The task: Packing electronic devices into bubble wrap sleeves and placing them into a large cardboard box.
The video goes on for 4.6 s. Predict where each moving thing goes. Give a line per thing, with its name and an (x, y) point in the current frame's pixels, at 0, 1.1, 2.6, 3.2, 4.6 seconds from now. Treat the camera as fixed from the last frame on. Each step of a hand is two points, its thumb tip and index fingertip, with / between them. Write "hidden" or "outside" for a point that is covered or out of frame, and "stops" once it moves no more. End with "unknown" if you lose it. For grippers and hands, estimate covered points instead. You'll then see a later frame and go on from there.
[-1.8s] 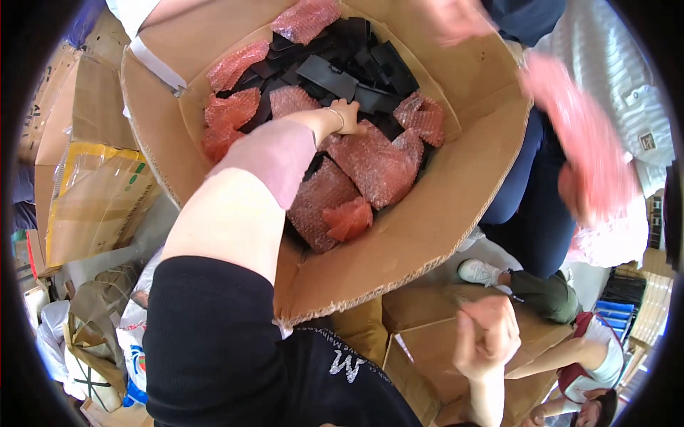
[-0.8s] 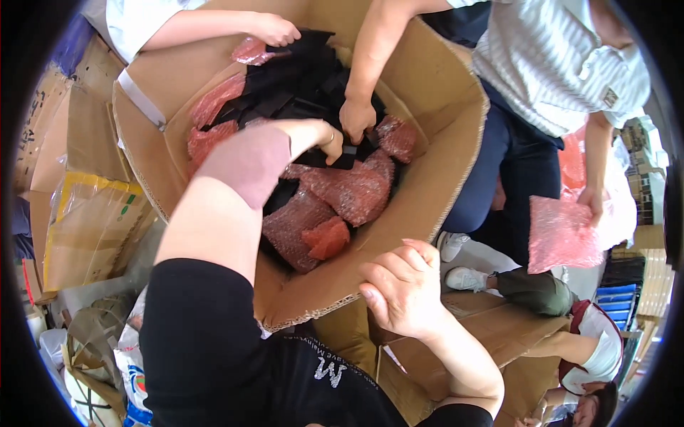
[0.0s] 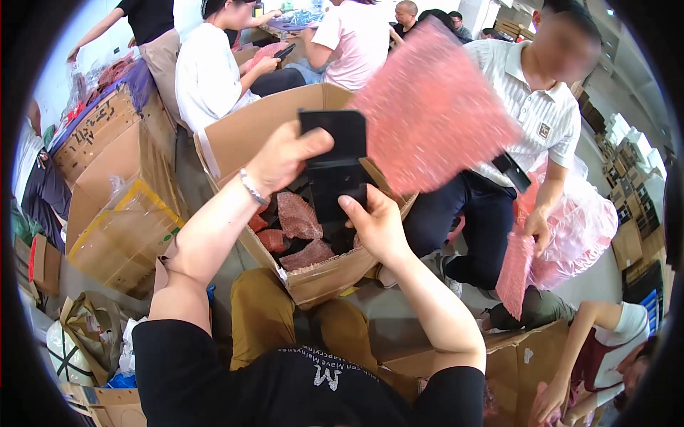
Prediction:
black flat device: (337, 165) (476, 216) (416, 230) (419, 207) (518, 390)
pink bubble wrap sleeve: (433, 109) (361, 146) (425, 186) (441, 173) (521, 388)
left hand: (330, 132)/(345, 121) (292, 103)/(288, 96) (383, 110)/(394, 108) (402, 164)/(408, 148) (417, 199)/(424, 194)
right hand: (342, 200)/(342, 198) (507, 239)/(503, 238) (496, 236)/(478, 197) (488, 188)/(483, 182) (518, 404)/(518, 397)

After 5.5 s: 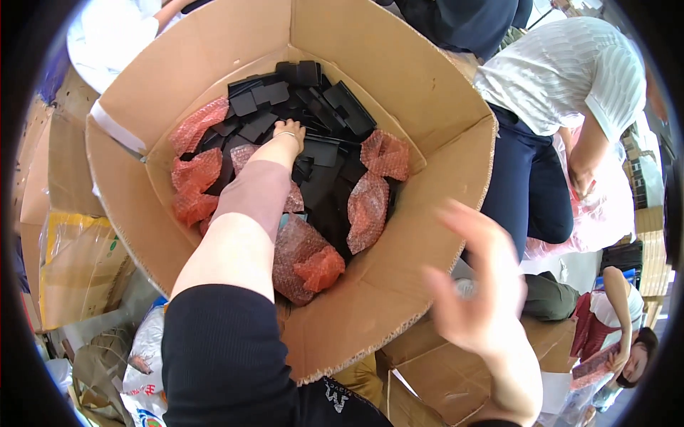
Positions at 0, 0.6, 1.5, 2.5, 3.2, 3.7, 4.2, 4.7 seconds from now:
black flat device: hidden (378, 166) (660, 281) (649, 291) outside outside outside outside
pink bubble wrap sleeve: (385, 155) (389, 135) hidden hidden hidden hidden hidden hidden
left hand: (294, 142)/(302, 125) (362, 155)/(368, 152) outside/(632, 260) unknown
right hand: (428, 269)/(447, 219) (376, 222)/(384, 211) (558, 183)/(536, 138) (597, 319)/(582, 198) unknown

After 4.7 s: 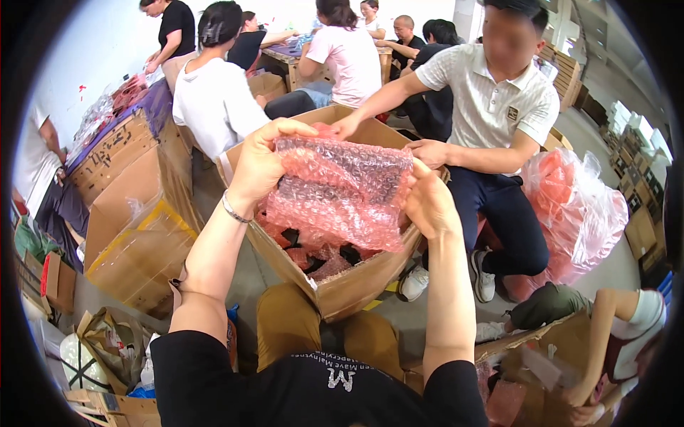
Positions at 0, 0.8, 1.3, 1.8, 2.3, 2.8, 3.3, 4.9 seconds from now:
black flat device: (344, 171) (487, 180) (469, 197) (481, 296) (525, 365) hidden hidden hidden
pink bubble wrap sleeve: (340, 190) (457, 183) (451, 214) (481, 296) (526, 363) hidden hidden hidden
left hand: (309, 155)/(308, 135) (400, 198)/(390, 193) (425, 191)/(434, 178) (491, 263)/(481, 267) (473, 263)/(483, 251) (335, 190)/(337, 192) (332, 197)/(330, 195) (329, 120)/(334, 123)
right hand: (414, 171)/(395, 153) (505, 204)/(511, 194) (500, 231)/(511, 210) (556, 315)/(531, 251) (531, 365)/(537, 354) (476, 372)/(474, 368) (552, 308)/(546, 309) (384, 167)/(384, 167)

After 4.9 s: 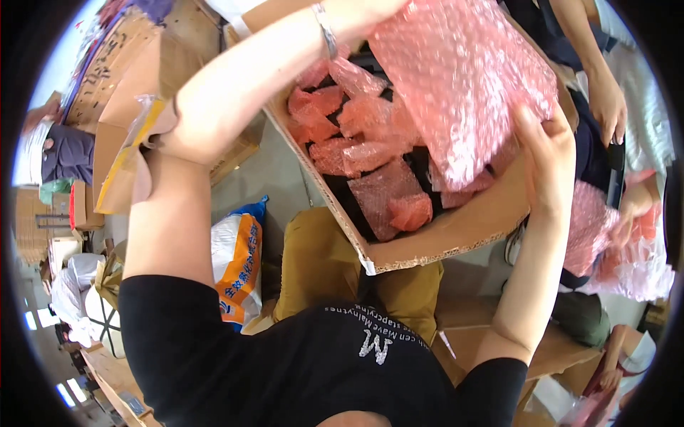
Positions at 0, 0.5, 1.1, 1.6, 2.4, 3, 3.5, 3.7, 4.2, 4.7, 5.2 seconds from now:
black flat device: hidden (419, 182) (397, 107) (407, 60) (486, 191) (429, 211) (510, 135) (524, 124) (586, 77) (616, 91) (632, 155)
pink bubble wrap sleeve: (462, 80) (518, 121) (474, 71) (587, 90) (569, 95) (582, 70) hidden outside (587, 49) (575, 84) (582, 194)
left hand: outside (405, 171)/(412, 168) (400, 66)/(397, 53) outside (527, 78)/(499, 76) (475, 125)/(504, 24) outside outside (497, 157)/(558, 184) (464, 201)/(466, 211) (524, 158)/(537, 69)
right hand: (538, 96)/(530, 91) (550, 124)/(547, 120) (532, 101)/(531, 120) (631, 156)/(623, 169) (609, 143)/(616, 144) (574, 115)/(586, 120) (543, 169)/(548, 137) (553, 158)/(587, 132) (595, 140)/(585, 152) (611, 152)/(621, 167) (645, 192)/(661, 225)

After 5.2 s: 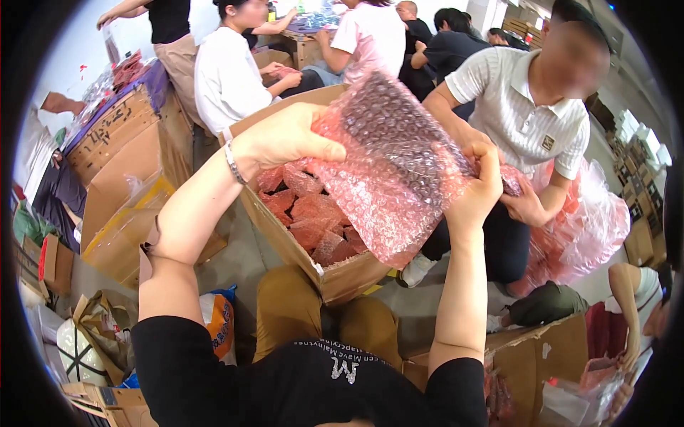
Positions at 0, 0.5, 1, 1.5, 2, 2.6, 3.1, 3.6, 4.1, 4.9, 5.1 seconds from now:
black flat device: (406, 139) (466, 135) (521, 275) (504, 362) hidden hidden hidden hidden hidden hidden hidden
pink bubble wrap sleeve: (390, 165) (450, 155) (518, 277) (505, 361) hidden hidden hidden hidden hidden hidden hidden
black flat device: hidden hidden hidden hidden hidden hidden hidden (320, 277) (324, 252) (342, 144) (341, 129)
pink bubble wrap sleeve: hidden hidden hidden hidden (310, 186) (355, 201) (385, 189) (373, 200) (373, 204) (413, 184) (432, 162)
crumpled orange-red bubble wrap: hidden hidden hidden hidden (355, 261) (355, 261) (358, 275) hidden hidden hidden hidden
left hand: (346, 156)/(358, 135) (428, 118)/(437, 112) (529, 214)/(534, 214) (498, 250)/(504, 244) (330, 187)/(331, 188) (363, 185)/(354, 190) (342, 275)/(356, 276) (315, 243)/(319, 241) (333, 241)/(333, 238) (321, 148)/(334, 140) (304, 138)/(331, 130)
right hand: (442, 150)/(466, 154) (547, 216)/(541, 160) (605, 326)/(590, 281) (495, 375)/(507, 363) (468, 387)/(466, 389) (431, 224)/(441, 203) (410, 189)/(411, 192) (412, 183)/(412, 187) (414, 186)/(418, 191) (437, 172)/(438, 157) (469, 169)/(467, 155)

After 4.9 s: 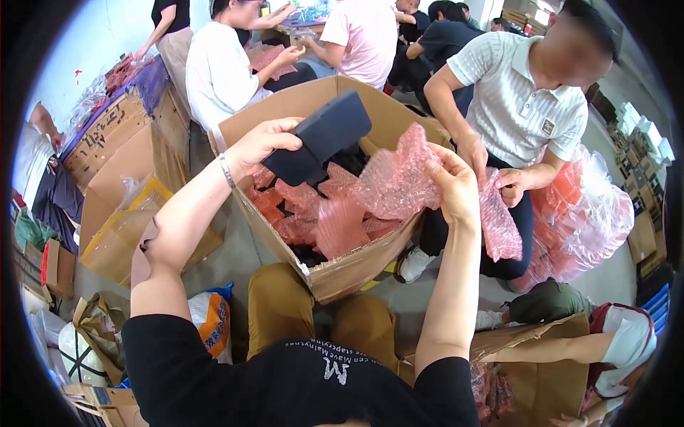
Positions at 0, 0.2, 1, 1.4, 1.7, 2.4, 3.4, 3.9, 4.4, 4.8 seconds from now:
black flat device: (318, 137) (315, 121) (361, 117) (379, 181) (386, 192) (426, 154) (421, 195) (424, 201) (445, 203) (441, 219)
pink bubble wrap sleeve: (401, 176) (420, 152) (389, 153) (383, 136) (385, 146) (407, 142) (414, 180) (435, 169) (440, 164) (442, 178)
left hand: (299, 142)/(314, 133) (279, 133)/(311, 123) (331, 152)/(341, 137) (335, 200)/(335, 186) (355, 213)/(347, 203) (392, 166)/(397, 143) (417, 150)/(417, 151) (428, 153)/(448, 122) (408, 166)/(408, 158) (417, 175)/(417, 149)
right hand: (426, 163)/(428, 146) (461, 159)/(459, 144) (425, 155)/(427, 152) (433, 151)/(436, 158) (436, 152)/(441, 163) (427, 202)/(431, 190) (401, 218)/(409, 189) (412, 203)/(417, 190) (392, 196)/(390, 188) (460, 216)/(445, 196)

